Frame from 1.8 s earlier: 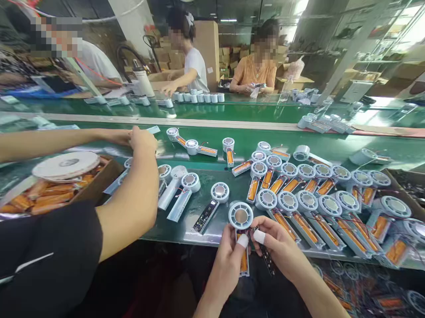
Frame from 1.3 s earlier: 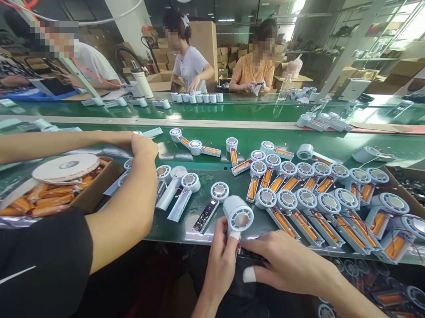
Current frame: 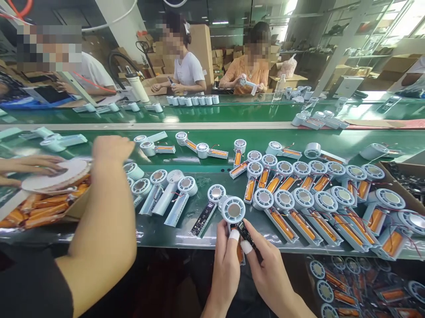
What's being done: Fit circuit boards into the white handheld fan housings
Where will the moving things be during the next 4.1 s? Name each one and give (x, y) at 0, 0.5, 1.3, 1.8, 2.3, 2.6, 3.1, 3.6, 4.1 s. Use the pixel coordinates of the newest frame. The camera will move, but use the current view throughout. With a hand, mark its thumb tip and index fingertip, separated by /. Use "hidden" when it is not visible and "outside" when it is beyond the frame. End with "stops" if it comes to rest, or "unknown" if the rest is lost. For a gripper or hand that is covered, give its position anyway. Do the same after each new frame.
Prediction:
white fan housing with orange battery: (234, 221) (235, 218) (240, 209) stops
black circuit board: (248, 239) (238, 232) (246, 222) (245, 224) (245, 227) stops
left hand: (232, 230)/(230, 219) (234, 228)/(232, 218) (215, 233)/(214, 217) (216, 232)/(216, 218) (218, 227)/(216, 213) stops
right hand: (248, 245)/(242, 221) (250, 259)/(247, 222) (246, 235)/(246, 215) (246, 236)/(242, 220) (246, 234)/(239, 216) (245, 233)/(239, 216) (245, 232)/(240, 215) (245, 232)/(239, 216) (244, 236)/(239, 216)

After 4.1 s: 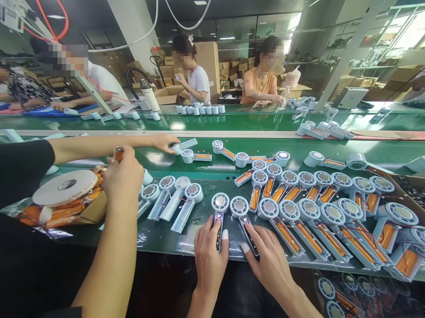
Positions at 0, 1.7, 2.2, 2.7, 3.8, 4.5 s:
white fan housing with orange battery: (243, 218) (321, 148) stops
white fan housing with black circuit board: (219, 216) (309, 149) stops
white fan housing with orange battery: (248, 160) (261, 159) (234, 205) (216, 255) (222, 221) (227, 225)
white fan housing with orange battery: (278, 160) (284, 158) (272, 154) (242, 205) (245, 208) (245, 208)
left hand: (222, 234)/(222, 221) (224, 222)/(227, 221) (202, 227)/(201, 213) (210, 268)/(213, 255) (232, 214)/(216, 196) (228, 245)/(229, 225)
right hand: (249, 246)/(244, 225) (267, 160)/(266, 155) (254, 175)/(241, 174) (226, 234)/(217, 234) outside (278, 218)/(274, 218)

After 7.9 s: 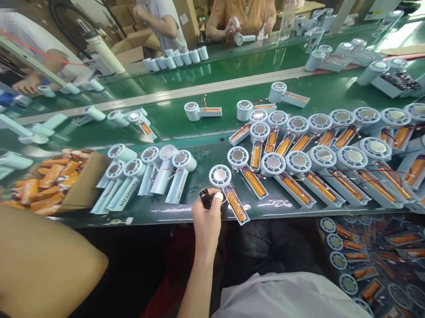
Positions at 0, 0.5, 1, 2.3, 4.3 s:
black circuit board: hidden hidden hidden (182, 225) (208, 202)

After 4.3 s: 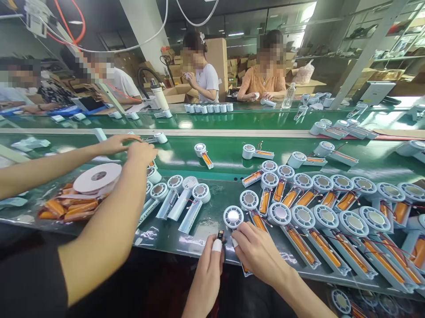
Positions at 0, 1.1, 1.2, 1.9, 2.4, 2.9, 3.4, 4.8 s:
black circuit board: (220, 238) (225, 242) (225, 243) (220, 248) (221, 248) (219, 248) (222, 244) (219, 250)
left hand: (217, 241)/(223, 238) (224, 245)/(233, 243) (225, 244)/(234, 248) (223, 249)/(225, 245) (223, 249)/(225, 245) (228, 240)/(231, 246) (230, 246)/(229, 244) (226, 247)/(231, 238)
right hand: (239, 238)/(235, 246) (240, 235)/(231, 236) (241, 236)/(229, 236) (258, 249)/(239, 251) (238, 236)/(228, 237) (234, 242)/(225, 246) (237, 242)/(230, 247) (237, 235)/(228, 238)

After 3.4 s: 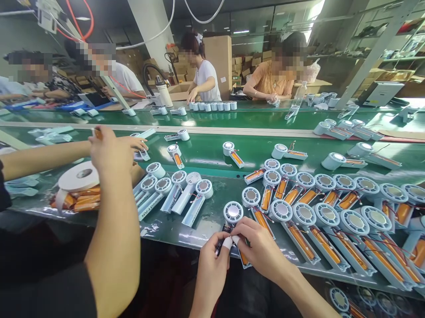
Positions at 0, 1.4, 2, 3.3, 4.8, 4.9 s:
white fan housing with orange battery: (236, 226) (237, 227) (234, 227) (233, 229) (228, 230) (228, 229)
black circuit board: (224, 237) (221, 242) (224, 239) (219, 244) (240, 233) (250, 235)
left hand: (231, 239)/(230, 237) (228, 239)/(232, 231) (220, 245)/(226, 227) (222, 242)/(228, 233) (229, 235)/(227, 226) (230, 235)/(226, 226)
right hand: (238, 235)/(231, 239) (238, 228)/(230, 231) (239, 233)/(229, 234) (235, 233)/(224, 230) (242, 237)/(241, 219) (246, 235)/(243, 218)

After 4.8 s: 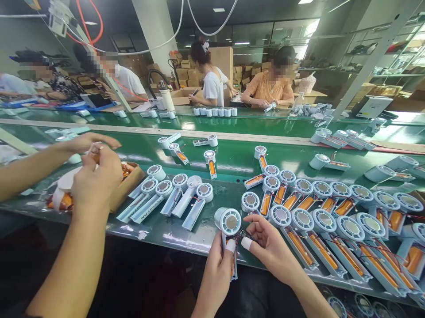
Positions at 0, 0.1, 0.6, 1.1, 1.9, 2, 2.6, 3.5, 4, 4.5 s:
black circuit board: (242, 237) (251, 239) (252, 235) (245, 258) (247, 247) (245, 245) (237, 249) (238, 245) hidden hidden
left hand: (231, 238)/(228, 230) (231, 238)/(227, 230) (236, 237)/(232, 226) (233, 237)/(238, 234) (230, 236)/(228, 225) (228, 233)/(228, 222) (231, 235)/(225, 224) (230, 230)/(233, 231) unknown
right hand: (243, 240)/(242, 223) (247, 239)/(244, 221) (255, 237)/(246, 233) (243, 263)/(255, 286) (244, 251)/(241, 238) (247, 256)/(244, 233) (245, 265)/(233, 230) (241, 253)/(235, 232) (356, 220)/(339, 214) outside

